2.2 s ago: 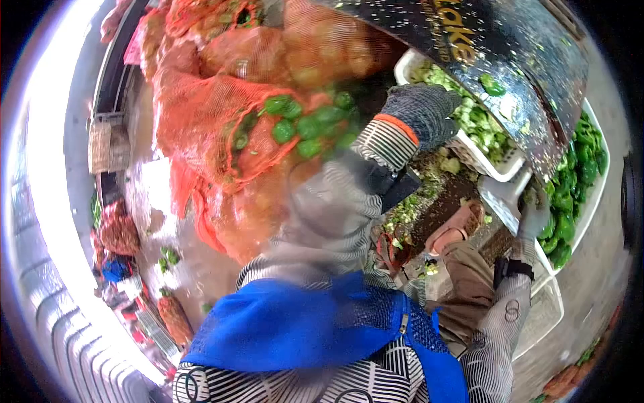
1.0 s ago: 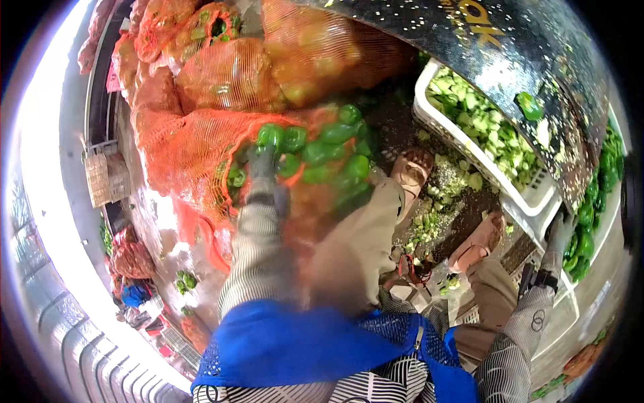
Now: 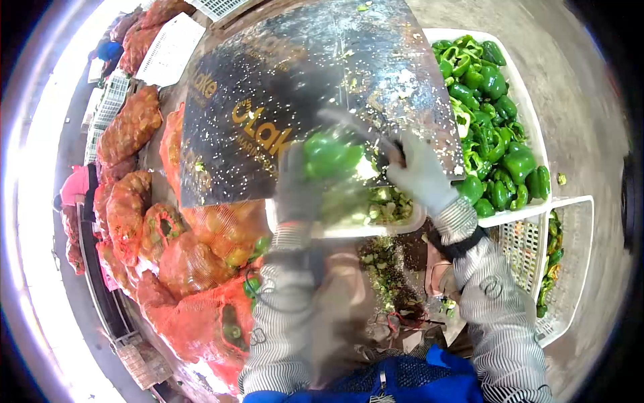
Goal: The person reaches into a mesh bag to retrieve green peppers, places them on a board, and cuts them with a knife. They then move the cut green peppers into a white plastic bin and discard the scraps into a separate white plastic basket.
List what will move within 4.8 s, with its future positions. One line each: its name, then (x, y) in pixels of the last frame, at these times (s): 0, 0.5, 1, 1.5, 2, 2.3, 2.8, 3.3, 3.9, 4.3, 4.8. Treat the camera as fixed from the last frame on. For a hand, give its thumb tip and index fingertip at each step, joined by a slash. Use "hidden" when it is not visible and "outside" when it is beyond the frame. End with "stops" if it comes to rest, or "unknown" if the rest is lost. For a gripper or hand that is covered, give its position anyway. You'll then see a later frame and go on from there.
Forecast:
knife with brown handle: (367, 131) (365, 165) (385, 148) (404, 132) (394, 133) stops
green bell pepper: (327, 155) (322, 164) (325, 167) (331, 156) (297, 175) (271, 200) (364, 267) (330, 238) (258, 245) (311, 241) (313, 211)
left hand: (315, 176)/(301, 139) (309, 182)/(296, 149) (338, 174)/(322, 149) (329, 172)/(309, 146) (277, 178)/(269, 160) (300, 222)/(242, 180) (371, 267)/(372, 250) (345, 228)/(327, 209) (219, 250)/(220, 213) (299, 258)/(301, 196) (297, 210)/(297, 178)
right hand: (396, 162)/(397, 137) (374, 209)/(360, 165) (365, 214)/(362, 191) (421, 176)/(427, 144) (368, 211)/(357, 189) (337, 232)/(336, 218) (365, 302)/(362, 255) (349, 272)/(348, 239) (358, 260)/(353, 225) (325, 288)/(315, 259) (387, 270)/(378, 242)

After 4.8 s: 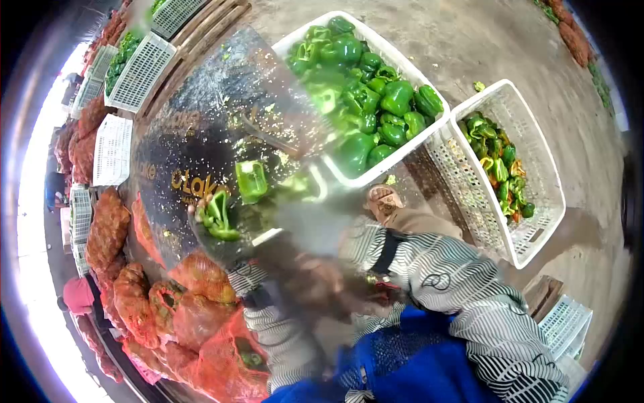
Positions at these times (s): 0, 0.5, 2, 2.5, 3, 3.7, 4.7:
knife with brown handle: (270, 138) (270, 138) (270, 138) (270, 138) (270, 138) (270, 138) (256, 148)
green bell pepper: (216, 215) hidden (229, 218) (285, 170) hidden hidden hidden
green bell pepper: hidden hidden hidden hidden hidden (259, 291) (225, 186)
left hand: (203, 217)/(196, 199) (262, 151)/(241, 128) (240, 218)/(218, 210) (300, 192)/(264, 167) (228, 305)/(213, 301) (264, 287)/(246, 287) (223, 184)/(209, 183)
right hand: (284, 233)/(269, 217) (351, 203)/(338, 197) (231, 222)/(232, 225) (289, 165)/(286, 145) (383, 132)/(383, 123) (261, 229)/(247, 226) (259, 159)/(265, 140)

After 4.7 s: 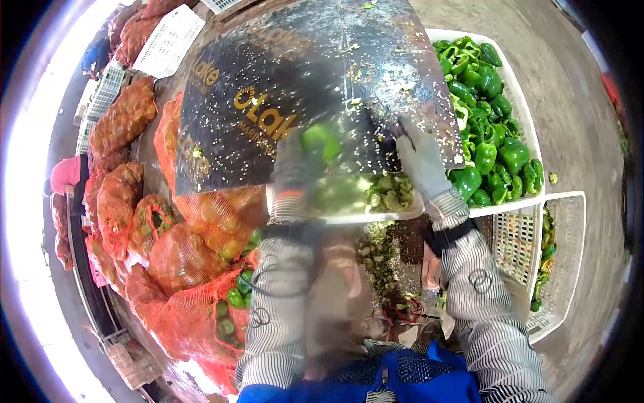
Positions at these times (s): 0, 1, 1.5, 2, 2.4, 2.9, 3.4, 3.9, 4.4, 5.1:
knife with brown handle: (387, 123) (404, 158) (413, 178) (379, 112) (419, 140) stops
green bell pepper: (321, 142) (323, 140) (334, 139) (309, 151) (350, 236) (387, 245) (369, 217) (443, 180) (375, 138) (408, 205)
left hand: (323, 139)/(298, 126) (317, 137)/(297, 128) (350, 144)/(318, 121) (304, 154)/(316, 140) (330, 243)/(380, 198) (386, 245)/(373, 173) (364, 207)/(351, 176) (416, 192)/(402, 156) (381, 156)/(367, 125) (419, 238)/(415, 205)
right hand: (392, 139)/(402, 121) (349, 179)/(357, 172) (413, 203)/(422, 194) (397, 136)/(396, 116) (375, 251)/(357, 219) (392, 266)/(380, 221) (396, 233)/(392, 191) (444, 186)/(442, 152) (468, 180)/(464, 155) (409, 168)/(398, 167)

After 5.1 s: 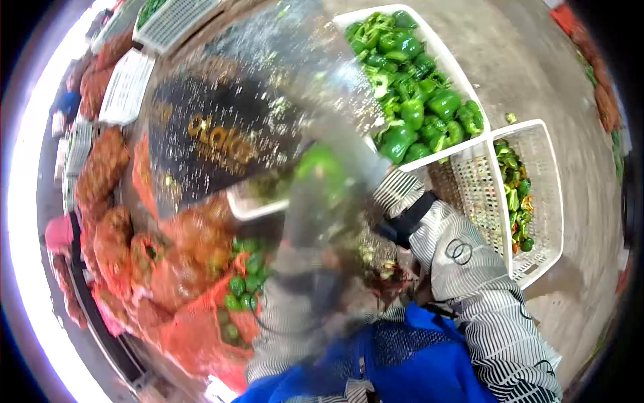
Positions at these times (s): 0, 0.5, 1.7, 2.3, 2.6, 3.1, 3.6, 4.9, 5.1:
green bell pepper: (320, 169) (307, 181) (327, 158) (301, 180) (306, 182) (304, 164) (366, 122) (305, 131) (277, 173)
left hand: (339, 195)/(321, 166) (325, 208)/(315, 193) (353, 175)/(321, 142) (315, 194)/(305, 162) (315, 185)/(318, 175) (327, 182)/(312, 156) (358, 168)/(337, 145) (311, 133)/(286, 119) (296, 175)/(287, 167)
right hand: (314, 139)/(307, 142) (288, 161)/(283, 167) (323, 106)/(311, 103) (315, 174)/(310, 164) (308, 155)/(312, 148) (307, 150)/(294, 134) (362, 106)/(364, 96) (322, 114)/(325, 108) (296, 158)/(290, 162)

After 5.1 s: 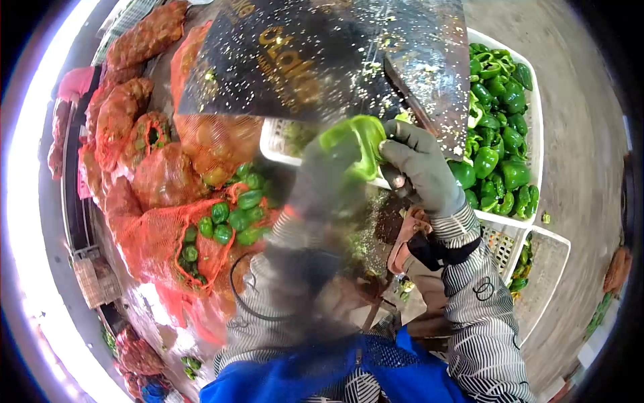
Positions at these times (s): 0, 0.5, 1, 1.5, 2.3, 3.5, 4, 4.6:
green bell pepper: (354, 145) (367, 141) hidden hidden hidden hidden hidden hidden
green bell pepper: hidden hidden (245, 262) (272, 240) (229, 203) (312, 88) hidden hidden
green bell pepper: hidden hidden hidden (234, 204) hidden (253, 204) (264, 158) (290, 79)
left hand: (375, 162)/(373, 148) (355, 134)/(369, 124) (202, 216)/(204, 206) (271, 234)/(270, 226) (230, 206)/(210, 197) (262, 204)/(238, 196) (232, 133)/(220, 122) (266, 215)/(249, 200)
right hand: (386, 144)/(375, 143) (372, 166)/(380, 130) (478, 114)/(477, 95) (323, 224)/(316, 213) (371, 203)/(365, 191) (315, 92)/(312, 64) (292, 91)/(284, 58) (293, 87)/(287, 56)

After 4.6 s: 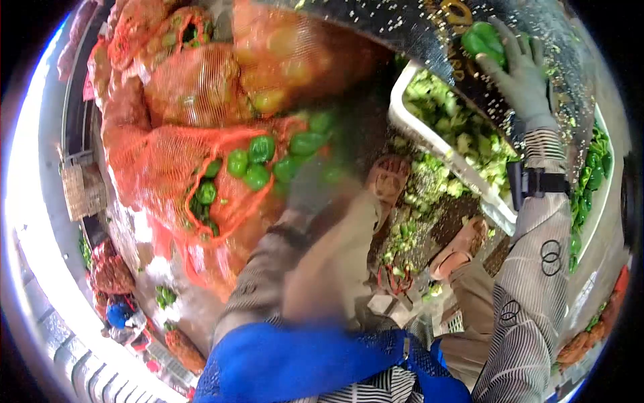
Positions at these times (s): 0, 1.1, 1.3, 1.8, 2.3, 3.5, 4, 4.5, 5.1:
green bell pepper: (483, 42) (484, 37) (483, 38) (491, 39) (498, 40) (513, 32) stops
green bell pepper: (332, 173) (441, 41) stops
green bell pepper: (238, 162) (241, 150) (286, 106) (477, 0) hidden hidden hidden outside outside
green bell pepper: (257, 177) (257, 177) (257, 177) (257, 177) (258, 179) hidden (525, 74) (523, 75) (520, 80)
green bell pepper: hidden hidden hidden (283, 172) (283, 172) hidden (261, 171) (191, 210) (476, 2)
left hand: (340, 179)/(321, 151) (261, 153)/(244, 141) (305, 108)/(269, 76) (487, 14)/outside (251, 141)/(250, 138) (344, 111)/(339, 79) (271, 180)/(253, 154) (211, 203)/(198, 192) (461, 3)/outside
right hand: (481, 53)/(492, 17) (470, 36)/(499, 15) (480, 39)/(503, 18) (494, 25)/(508, 8) (502, 42)/(525, 14) (504, 78)/(519, 56) (517, 79)/(535, 60) (523, 88)/(543, 67) (526, 90)/(546, 64)

